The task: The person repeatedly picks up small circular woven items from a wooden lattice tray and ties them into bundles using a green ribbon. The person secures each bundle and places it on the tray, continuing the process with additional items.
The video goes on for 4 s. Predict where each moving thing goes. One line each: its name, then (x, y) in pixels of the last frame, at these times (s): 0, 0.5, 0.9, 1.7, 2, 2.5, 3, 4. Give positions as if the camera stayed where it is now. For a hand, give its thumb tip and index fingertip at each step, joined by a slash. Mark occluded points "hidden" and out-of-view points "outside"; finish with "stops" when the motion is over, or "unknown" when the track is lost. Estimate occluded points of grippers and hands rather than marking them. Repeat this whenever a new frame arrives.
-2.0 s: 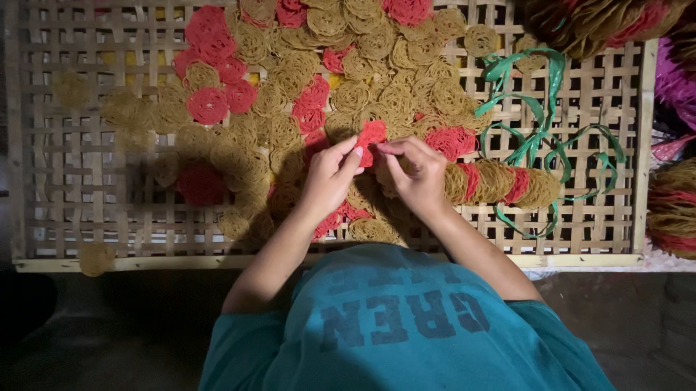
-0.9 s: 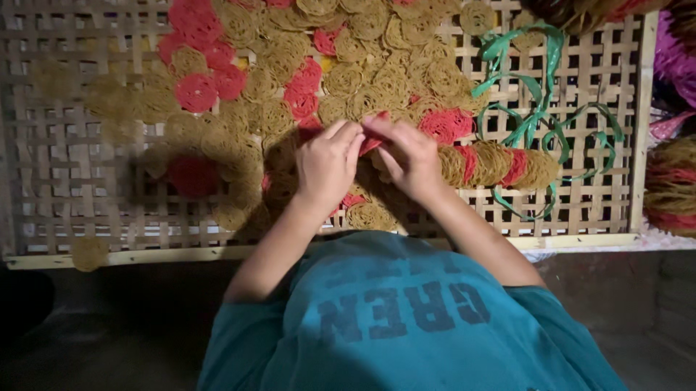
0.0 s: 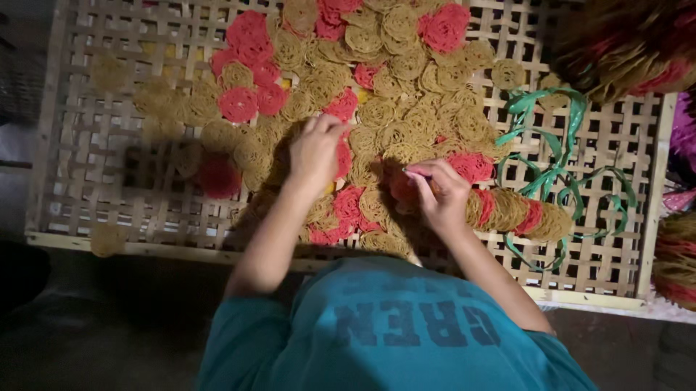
stack of tan and red woven discs on green ribbon: (505, 212) (504, 205) (502, 199) (505, 201) (501, 206) (503, 210) (509, 215) (517, 195)
red woven disc: (337, 113) (371, 139) (389, 155) (402, 164) (406, 184) (398, 190) hidden hidden
left hand: (329, 148)/(347, 130) (361, 143)/(369, 138) (373, 163)/(384, 149) (390, 163)/(389, 161) (407, 167)/(405, 164) (395, 168)/(390, 163) (366, 75)/(370, 66) (417, 32)/(425, 15)
right hand: (411, 172)/(410, 168) (405, 166)/(397, 153) (400, 164)/(396, 151) (437, 165)/(431, 145) (412, 182)/(416, 162) (404, 172)/(406, 162) (419, 160)/(413, 156) (432, 140)/(428, 136)

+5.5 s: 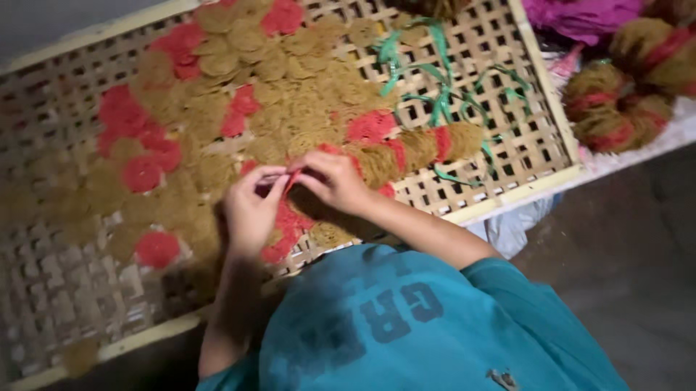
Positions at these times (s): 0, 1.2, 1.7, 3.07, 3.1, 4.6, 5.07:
stack of tan and red woven discs on green ribbon: (408, 151) (397, 129) (437, 110) (447, 115) (450, 115) (459, 118) (463, 122)
left hand: (282, 176)/(281, 169) (283, 152)/(292, 148) (344, 74)/(364, 83) (310, 172)/(312, 170) (310, 174)/(312, 172) (329, 172)/(319, 165) (284, 125)/(279, 115)
right hand: (294, 177)/(291, 167) (510, 84)/(513, 85) (593, 58)/(567, 61) (331, 174)/(322, 150) (324, 175)/(315, 156) (360, 148)/(359, 142) (363, 147)/(363, 142)

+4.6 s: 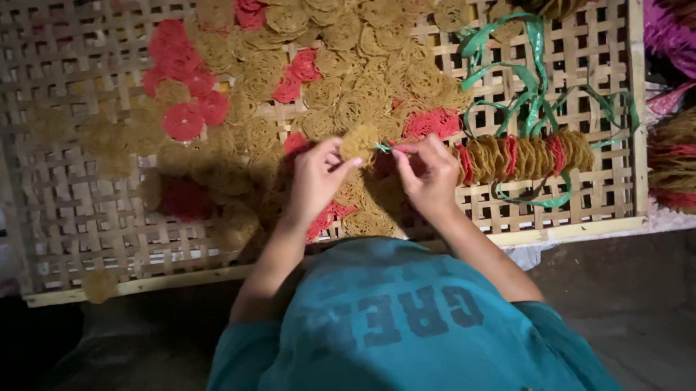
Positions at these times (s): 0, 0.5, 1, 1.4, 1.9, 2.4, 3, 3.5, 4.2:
tan woven disc: hidden hidden hidden hidden (359, 144) (364, 154) (370, 157) (383, 159) (410, 163)
left hand: (357, 163)/(348, 153) (322, 97)/(319, 83) (350, 149)/(358, 141) (274, 102)/(255, 71) (340, 149)/(347, 137) (351, 161)/(352, 144) (358, 165)/(364, 149) (371, 158)/(371, 153) (371, 155)/(360, 155)
right hand: (398, 152)/(399, 146) (402, 153)/(403, 148) (389, 151)/(392, 146) (395, 155)/(397, 150) (388, 156)/(389, 152) (386, 155)/(388, 150) (379, 156)/(380, 147) (392, 156)/(392, 153) (397, 156)/(403, 163)

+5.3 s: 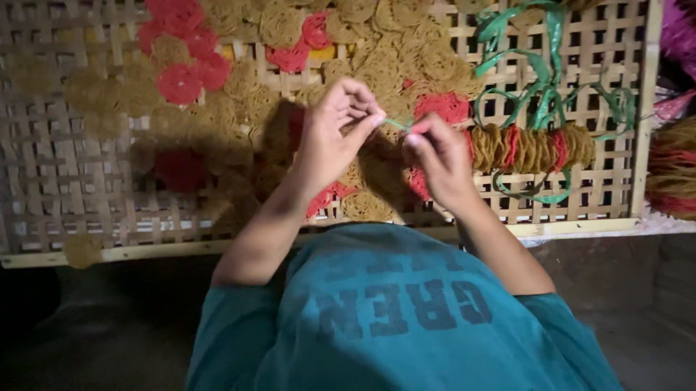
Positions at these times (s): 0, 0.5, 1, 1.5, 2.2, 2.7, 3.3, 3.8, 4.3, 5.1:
stack of tan and red woven discs on green ribbon: (525, 149) (531, 145) (521, 144) (537, 150) (521, 153) (516, 156) (515, 164) (518, 177) (510, 152) (531, 149)
left hand: (380, 121)/(368, 109) (348, 148)/(346, 128) (351, 143)/(364, 119) (344, 101)/(349, 89) (344, 137)/(348, 127) (359, 141)/(360, 126) (380, 162)/(384, 162) (388, 162)/(390, 160) (391, 165)/(391, 156) (384, 149)/(388, 153)
right hand: (409, 135)/(406, 134) (435, 137)/(435, 132) (402, 154)/(403, 148) (416, 143)/(419, 138) (388, 147)/(392, 143) (379, 150)/(381, 141) (390, 170)/(376, 151) (401, 164)/(399, 160) (389, 157)/(384, 158) (400, 147)/(391, 134)

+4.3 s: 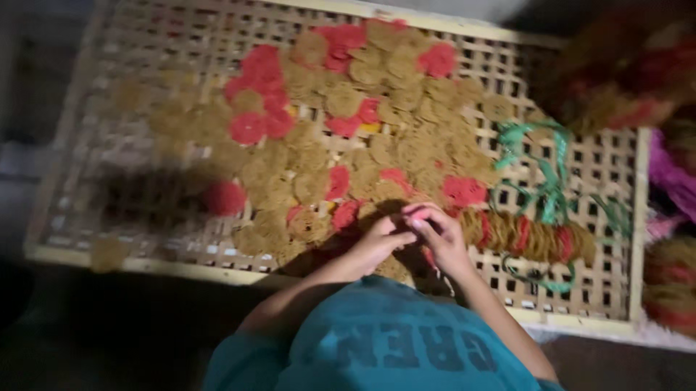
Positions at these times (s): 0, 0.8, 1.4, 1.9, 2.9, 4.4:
stack of tan and red woven discs on green ribbon: (522, 236) (541, 236) (550, 229) (555, 231) (530, 243) (529, 230)
left hand: (417, 234)/(418, 227) (414, 218)/(416, 222) (419, 203)/(421, 208) (439, 93)/(446, 82) (397, 204)/(392, 189) (403, 218)/(399, 216)
right hand: (417, 224)/(412, 225) (427, 217)/(421, 206) (442, 207)/(442, 202) (453, 206)/(450, 199) (428, 220)/(427, 215) (417, 227)/(417, 220)

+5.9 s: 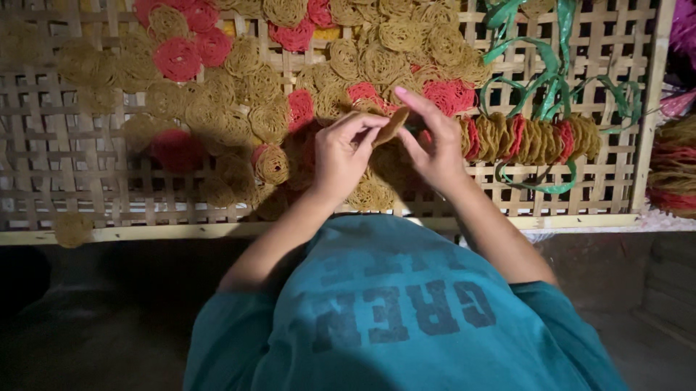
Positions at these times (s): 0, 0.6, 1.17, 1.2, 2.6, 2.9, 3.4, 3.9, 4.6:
stack of tan and red woven discs on green ribbon: (522, 140) (526, 134) (531, 135) (532, 136) (544, 148) (523, 145) stops
tan woven disc: (391, 126) (418, 149) (414, 142) (415, 142) hidden hidden hidden hidden hidden
tan woven disc: hidden hidden hidden hidden (285, 41) (371, 125) (381, 130) stops
left hand: (375, 131)/(382, 120) (397, 150)/(401, 142) (397, 135)/(397, 132) (396, 133)/(396, 131) (272, 53)/(279, 66) (347, 121)/(355, 102) (370, 138)/(375, 116) (374, 145)/(369, 116) (374, 147)/(373, 113)
right hand: (397, 133)/(404, 101) (418, 147)/(429, 133) (420, 142)/(420, 129) (420, 143)/(419, 129) (421, 134)/(420, 130) (394, 140)/(396, 134) stops

